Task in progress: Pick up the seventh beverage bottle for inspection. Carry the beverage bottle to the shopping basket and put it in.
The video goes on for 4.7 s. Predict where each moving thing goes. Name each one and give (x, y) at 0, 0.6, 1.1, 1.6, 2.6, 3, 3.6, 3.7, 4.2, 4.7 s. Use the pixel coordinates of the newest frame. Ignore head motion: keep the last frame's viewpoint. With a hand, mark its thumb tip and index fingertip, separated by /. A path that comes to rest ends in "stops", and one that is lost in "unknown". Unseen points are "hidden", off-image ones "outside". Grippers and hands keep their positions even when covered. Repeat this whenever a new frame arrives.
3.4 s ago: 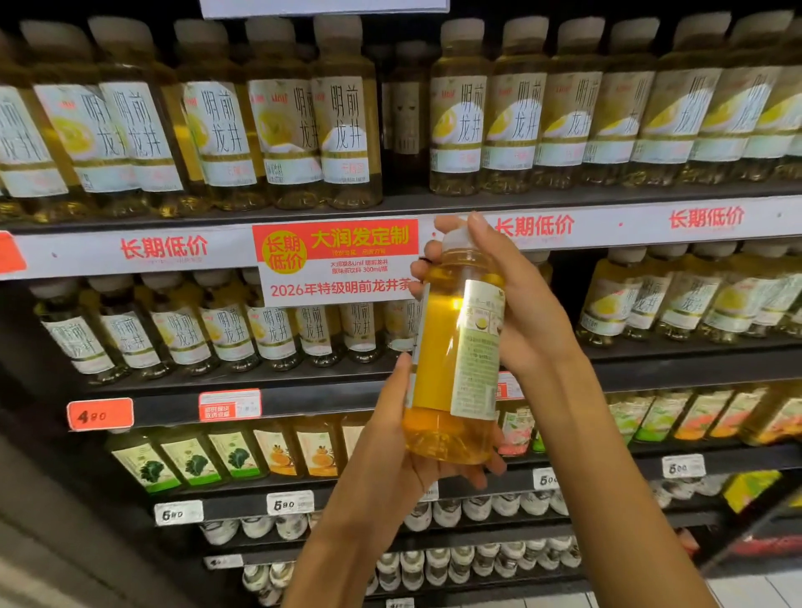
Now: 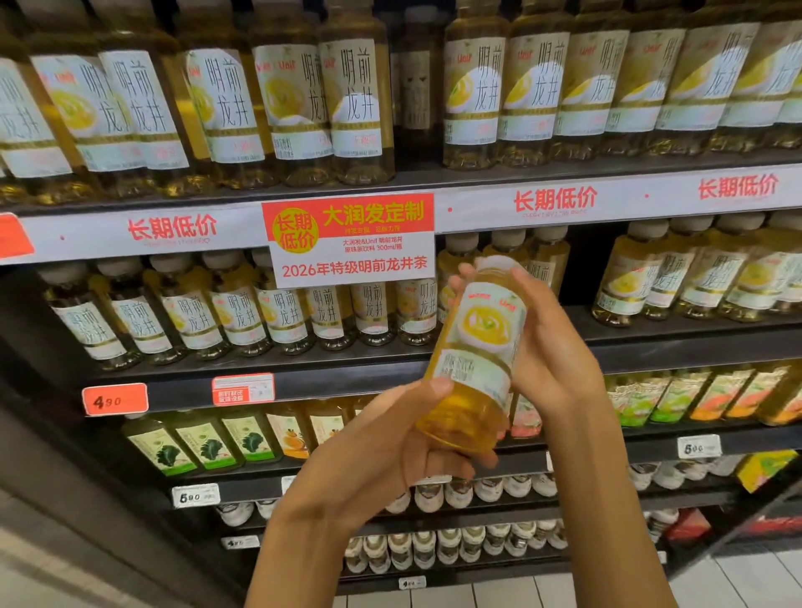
white-capped yellow tea bottle: (477, 355) (450, 328) (460, 340) (490, 345) (486, 386) (651, 517) hidden hidden hidden hidden
left hand: (459, 380)/(501, 387) (462, 396)/(440, 316) (471, 384)/(448, 312) (483, 389)/(475, 363) (445, 355)/(500, 394) (620, 456)/(643, 506) outside unknown
right hand: (499, 270)/(467, 267) (493, 268)/(471, 243) (471, 358)/(465, 282) (515, 240)/(480, 238) (540, 272)/(497, 280) (728, 410)/(714, 431) unknown

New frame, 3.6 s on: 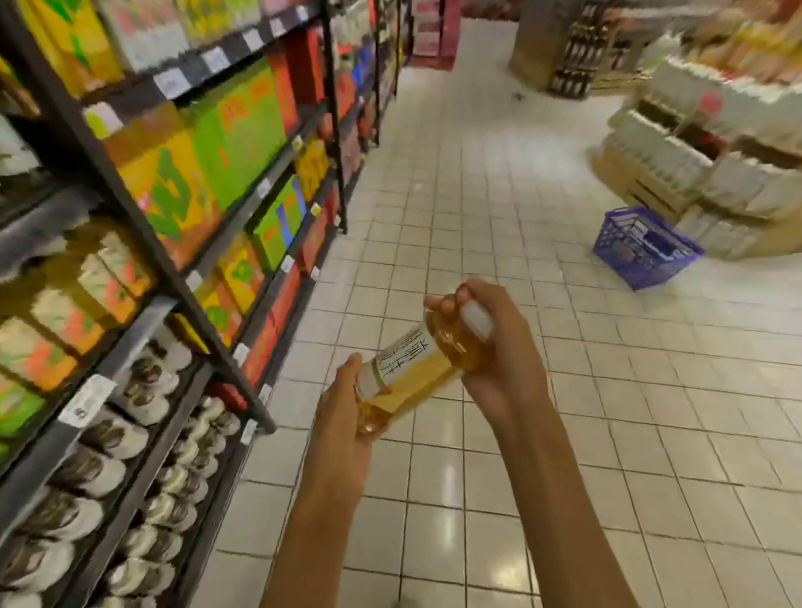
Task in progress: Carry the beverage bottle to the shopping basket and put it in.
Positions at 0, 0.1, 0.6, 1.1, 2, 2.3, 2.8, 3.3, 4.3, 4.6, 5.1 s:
white-capped yellow tea bottle: (417, 364) (481, 339) (629, 214) (720, 162) (752, 134) (746, 155) (675, 234) (652, 262) (751, 143) hidden hidden
left hand: (359, 356)/(387, 357) (427, 323)/(453, 333) (590, 218)/(610, 216) (680, 175)/(693, 185) (733, 148)/(736, 153) (722, 167)/(728, 164) (656, 242)/(660, 240) (639, 268)/(642, 271) (749, 140)/(753, 140) (765, 137)/(765, 137) (743, 169)/(735, 173)
right hand: (459, 280)/(458, 303) (533, 275)/(523, 281) (664, 198)/(662, 195) (750, 145)/(746, 149) (756, 129)/(759, 127) (750, 154)/(753, 156) (676, 232)/(679, 231) (649, 265)/(648, 264) (787, 148)/(784, 150) (777, 140)/(776, 150) (647, 160)/(649, 164)

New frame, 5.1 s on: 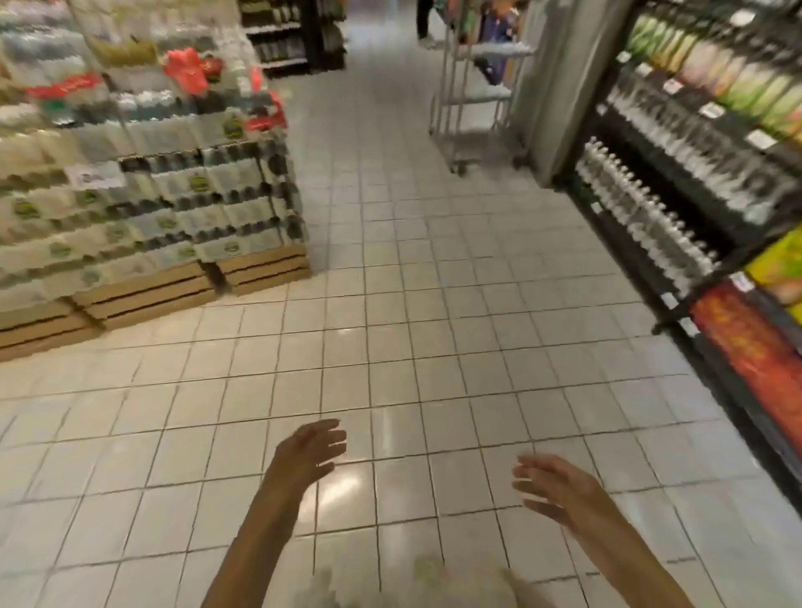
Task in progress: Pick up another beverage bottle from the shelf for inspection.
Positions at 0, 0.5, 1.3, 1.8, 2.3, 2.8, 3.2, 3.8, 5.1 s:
left hand: (325, 434)/(342, 428) (470, 287)/(484, 295) (589, 148)/(598, 153) (630, 95)/(640, 96) (738, 9)/(746, 14) outside outside outside outside
right hand: (526, 472)/(515, 464) (616, 330)/(609, 325) (665, 174)/(660, 172) (684, 124)/(679, 125) (792, 28)/(776, 38) outside outside outside outside

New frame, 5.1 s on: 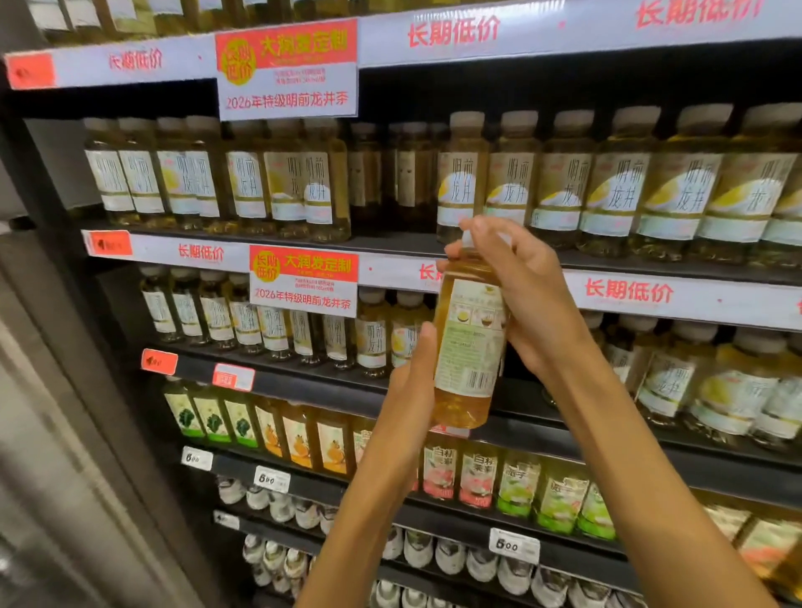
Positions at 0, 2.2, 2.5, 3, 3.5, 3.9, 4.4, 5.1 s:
white-capped yellow tea bottle: (470, 336) (458, 445) (444, 443) (413, 429) (401, 431) (405, 404) (415, 384) (395, 386)
left hand: (436, 330)/(477, 323) (456, 430)/(495, 472) (411, 424)/(461, 441) (375, 387)/(409, 397) (380, 409)/(422, 423) (368, 405)/(441, 436) (392, 403)/(442, 394) (366, 373)/(433, 400)
right hand: (471, 223)/(456, 221) (472, 364)/(450, 365) (466, 357)/(466, 334) (401, 401)/(406, 370) (400, 377)/(415, 344) (450, 306)/(417, 296) (447, 284)/(420, 289) (416, 278)/(393, 272)

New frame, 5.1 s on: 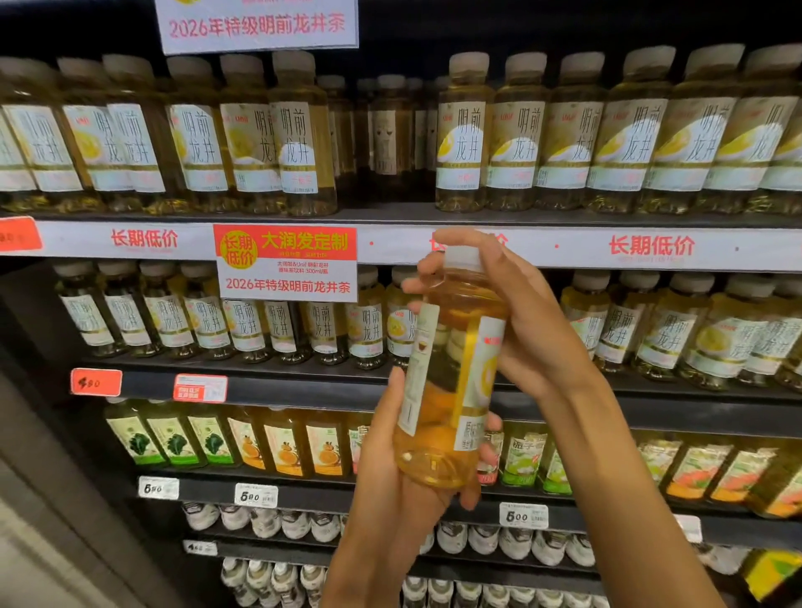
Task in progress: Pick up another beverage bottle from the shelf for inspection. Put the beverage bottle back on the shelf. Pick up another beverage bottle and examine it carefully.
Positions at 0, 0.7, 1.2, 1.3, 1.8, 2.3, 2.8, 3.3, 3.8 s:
white-capped yellow tea bottle: (451, 372) (438, 267) (419, 136) (418, 135) (407, 141) stops
white-capped yellow tea bottle: (464, 135) (464, 135) (464, 135) (464, 135) (464, 135) (464, 135) (461, 116) (522, 127) (502, 295)
left hand: (403, 362)/(488, 383) (433, 288)/(447, 262) (428, 200)/(399, 151) (428, 194)/(397, 149) (427, 188)/(386, 163) (428, 190)/(386, 168) (426, 180)/(399, 137) (505, 230)/(465, 154) (526, 345)/(500, 304)
right hand: (472, 239)/(431, 237) (441, 163)/(419, 136) (413, 46)/(417, 12) (414, 49)/(421, 28) (414, 60)/(421, 69) (443, 57)/(448, 37) (450, 80)/(470, 64) (535, 75)/(558, 52) (534, 185)/(481, 202)

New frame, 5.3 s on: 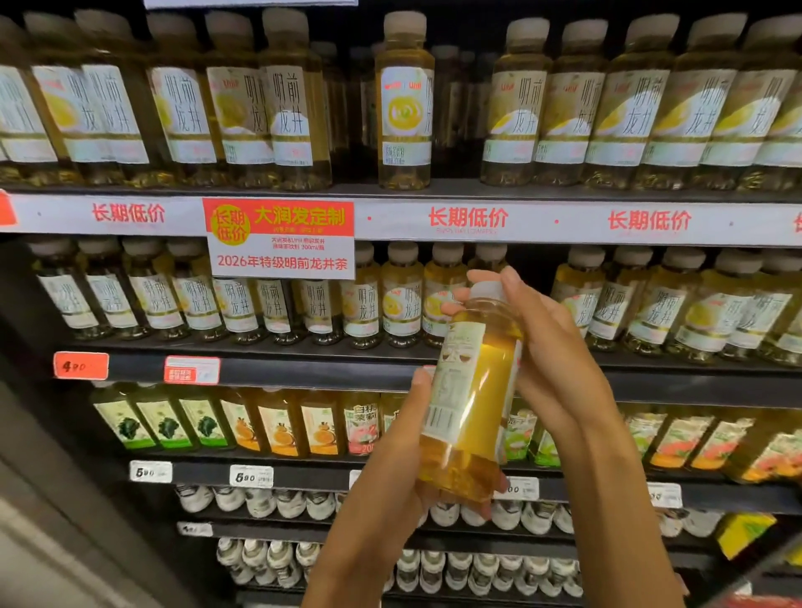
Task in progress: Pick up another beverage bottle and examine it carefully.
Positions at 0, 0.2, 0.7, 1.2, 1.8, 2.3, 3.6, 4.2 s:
white-capped yellow tea bottle: (472, 394) (473, 413) (490, 428) (507, 422) (491, 403) (457, 385) (473, 396) (467, 429)
left hand: (428, 368)/(495, 398) (437, 388)/(513, 439) (484, 412)/(533, 446) (508, 445)/(525, 443) (520, 466)/(503, 415) (480, 441)/(457, 368) (431, 395)/(476, 396) unknown
right hand: (501, 271)/(462, 274) (508, 297)/(469, 295) (520, 316)/(467, 318) (553, 309)/(510, 304) (531, 306)/(503, 280) (503, 328)/(463, 275) (490, 324)/(482, 277) (439, 454)/(426, 380)

